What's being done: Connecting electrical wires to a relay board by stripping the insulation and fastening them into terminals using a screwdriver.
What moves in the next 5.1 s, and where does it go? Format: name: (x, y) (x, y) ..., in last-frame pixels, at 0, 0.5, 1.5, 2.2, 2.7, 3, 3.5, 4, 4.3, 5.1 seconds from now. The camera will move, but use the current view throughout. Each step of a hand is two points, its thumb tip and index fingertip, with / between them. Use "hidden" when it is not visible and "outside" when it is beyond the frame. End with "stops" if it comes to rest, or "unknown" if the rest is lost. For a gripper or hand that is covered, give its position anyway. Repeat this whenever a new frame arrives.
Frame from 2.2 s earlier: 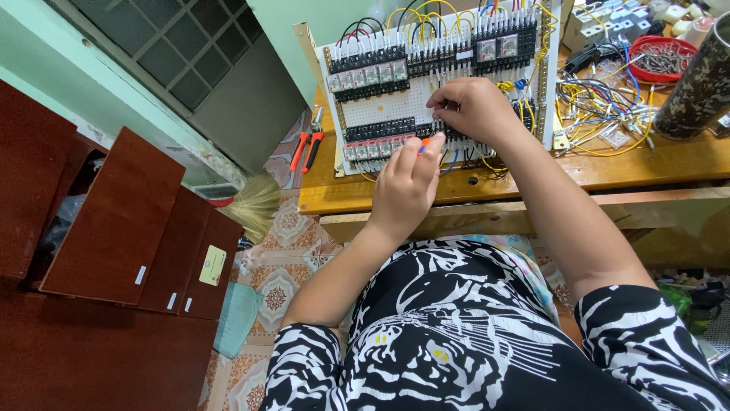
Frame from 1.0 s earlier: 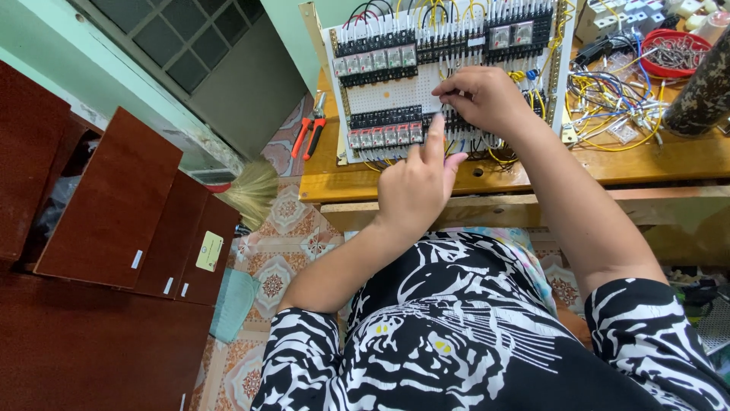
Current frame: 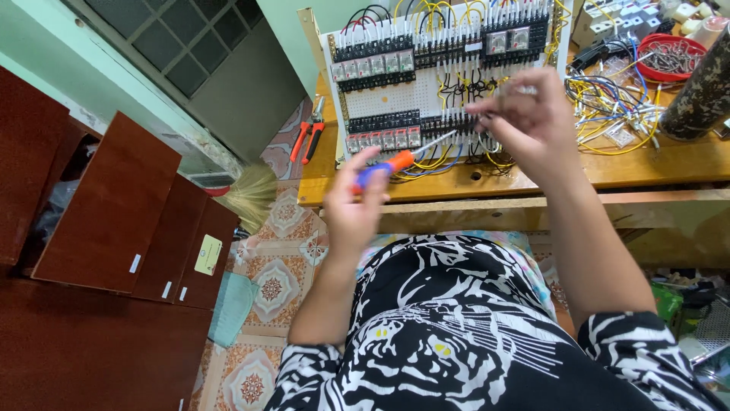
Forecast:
orange and blue screwdriver: (399, 162) (395, 224) (389, 235) (355, 209) (421, 248) (418, 240) (403, 228) (410, 235) (412, 242) (419, 247)
short black wire: (484, 116) (433, 221) (429, 227) (429, 212) (444, 224) (448, 214) (437, 211) (450, 218) (456, 223) (466, 213)
left hand: (382, 173)/(377, 150) (427, 233)/(431, 213) (422, 222)/(429, 222) (389, 206)/(371, 174) (435, 232)/(439, 213) (432, 219)/(428, 207) (415, 202)/(410, 191) (428, 214)/(427, 208) (432, 226)/(432, 215) (430, 229)/(435, 216)
right hand: (491, 119)/(507, 96) (438, 224)/(433, 216) (433, 232)/(428, 240) (461, 228)/(455, 229) (454, 229)/(449, 234) (467, 222)/(459, 226) (461, 228)/(450, 235) (483, 229)/(478, 228) (493, 229)/(484, 230) (501, 211)/(495, 208)

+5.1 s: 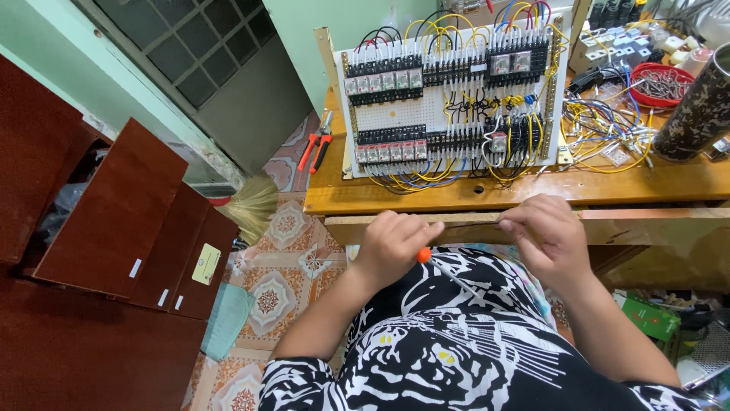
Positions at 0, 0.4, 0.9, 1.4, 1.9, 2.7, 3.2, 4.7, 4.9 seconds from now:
orange and blue screwdriver: (424, 255) (413, 246) (432, 251) (447, 267) (443, 268) (413, 255) (398, 256) (419, 273) (418, 269)
short black wire: (470, 223) (467, 222) (457, 225) (466, 236) (481, 226) (466, 224) (453, 251) hidden hidden
left hand: (436, 238)/(440, 226) (431, 226)/(431, 219) (447, 238)/(441, 225) (458, 245)/(452, 249) (456, 246)/(449, 255) (428, 230)/(423, 238) (414, 244)/(415, 240) (442, 272)/(443, 264) (440, 272)/(440, 262)
right hand: (504, 222)/(498, 219) (508, 225)/(498, 225) (471, 235)/(461, 217) (486, 230)/(473, 226) (505, 204)/(501, 205) (503, 221)/(503, 218) (486, 266)/(484, 268) (595, 120)/(595, 129) (597, 111)/(606, 115)

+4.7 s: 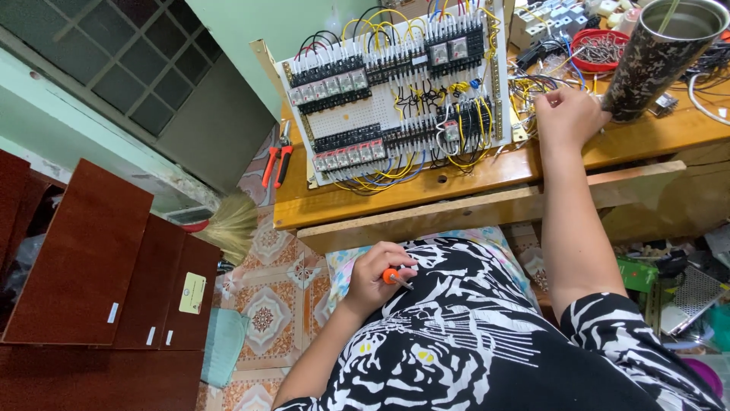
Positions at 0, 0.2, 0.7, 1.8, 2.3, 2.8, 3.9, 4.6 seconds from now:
orange and blue screwdriver: (391, 276) (391, 273) (362, 170) hidden hidden hidden hidden hidden
left hand: (413, 272)/(414, 264) (412, 272)/(411, 261) (357, 190)/(355, 185) (382, 98)/(379, 88) (390, 89)/(389, 83) (383, 84)/(392, 76) (382, 81)/(393, 74) (387, 94)/(398, 79)
right hand: (542, 95)/(543, 104) (541, 86)/(551, 89) (443, 77)/(441, 75) (390, 95)/(396, 99) (394, 97)/(397, 98) (394, 89)/(399, 98) (394, 89)/(398, 100) (402, 95)/(409, 100)

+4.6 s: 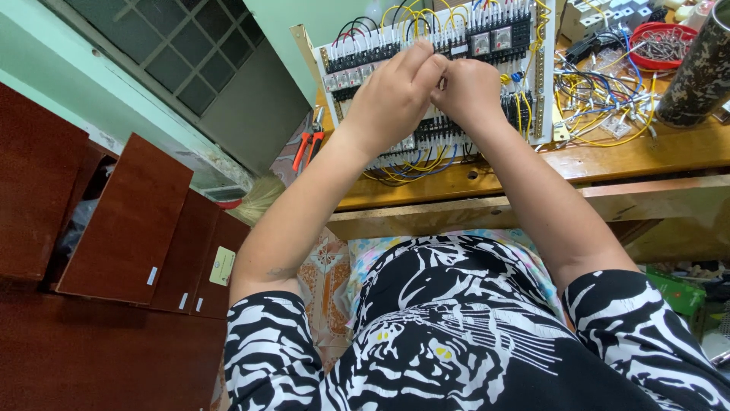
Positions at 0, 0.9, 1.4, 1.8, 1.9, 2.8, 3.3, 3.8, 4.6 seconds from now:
orange and blue screwdriver: hidden hidden (389, 303) (408, 283) (380, 210) (418, 146) (430, 145) stops
short yellow wire: hidden (437, 87) (445, 89) (439, 93) (435, 104) (438, 95) (438, 92) stops
left hand: (426, 84)/(438, 69) (548, 263)/(503, 248) (447, 365)/(447, 360) (436, 319)/(432, 314) (387, 212)/(367, 189) (420, 160)/(417, 150) (439, 168)/(458, 159) (444, 145)/(446, 140) (451, 153)/(459, 125)
right hand: (441, 87)/(448, 92) (436, 90)/(440, 94) (439, 93)/(441, 96) (425, 109)/(425, 87) (429, 117)/(429, 109) (430, 102)/(446, 92) (428, 100)/(445, 91) (427, 99)/(441, 90) (428, 93)/(433, 93)

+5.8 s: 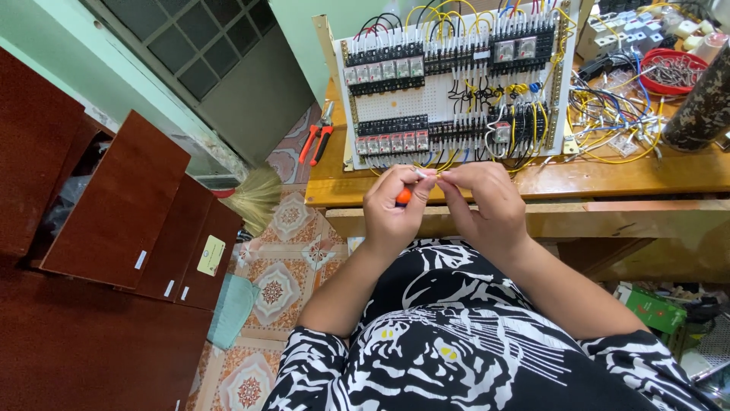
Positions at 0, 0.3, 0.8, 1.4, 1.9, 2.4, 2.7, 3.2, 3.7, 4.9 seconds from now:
orange and blue screwdriver: (404, 198) (407, 201) (406, 212) (419, 218) (416, 214) (417, 207) (422, 213) (420, 227) (409, 223) (421, 93)
short yellow wire: (435, 176) (444, 189) (438, 197) (438, 191) (434, 193) (433, 184) (436, 186) (436, 203) (446, 198) hidden
left hand: (433, 177)/(428, 185) (438, 184)/(435, 189) (426, 185)/(431, 185) (418, 179)/(425, 179) (414, 178)/(420, 177) (451, 194)/(449, 194) (461, 201)/(453, 202) (434, 198)/(439, 196) (425, 195)/(421, 161) (421, 113)/(410, 93)
right hand: (440, 184)/(441, 175) (448, 192)/(442, 190) (450, 208)/(444, 205) (451, 196)/(452, 195) (444, 204)/(448, 207) (453, 202)/(451, 198) (457, 205)/(453, 203) (461, 228)/(456, 226) (471, 218)/(467, 216) (565, 73)/(558, 76)

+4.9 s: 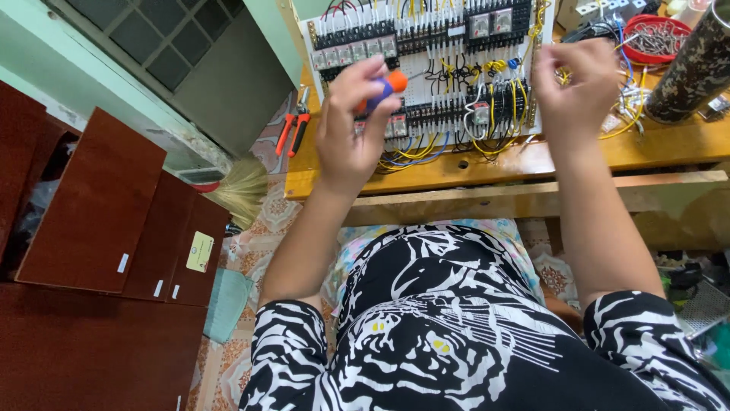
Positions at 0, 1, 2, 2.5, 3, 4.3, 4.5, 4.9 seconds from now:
orange and blue screwdriver: (392, 83) hidden (416, 48) hidden hidden (395, 128) (415, 140) (424, 139)
left hand: (394, 105)/(381, 84) (427, 68)/(435, 48) (418, 54)/(428, 33) (440, 75)/(468, 57) (437, 72)/(447, 20) (395, 162)/(385, 141) (417, 170)/(405, 145) (430, 166)/(421, 145)
right hand: (547, 51)/(540, 54) (436, 66)/(437, 70) (434, 62)/(440, 70) (440, 48)/(441, 72) (436, 55)/(441, 71) (450, 19)/(457, 32) (449, 14)/(449, 22) (425, 24)/(437, 55)

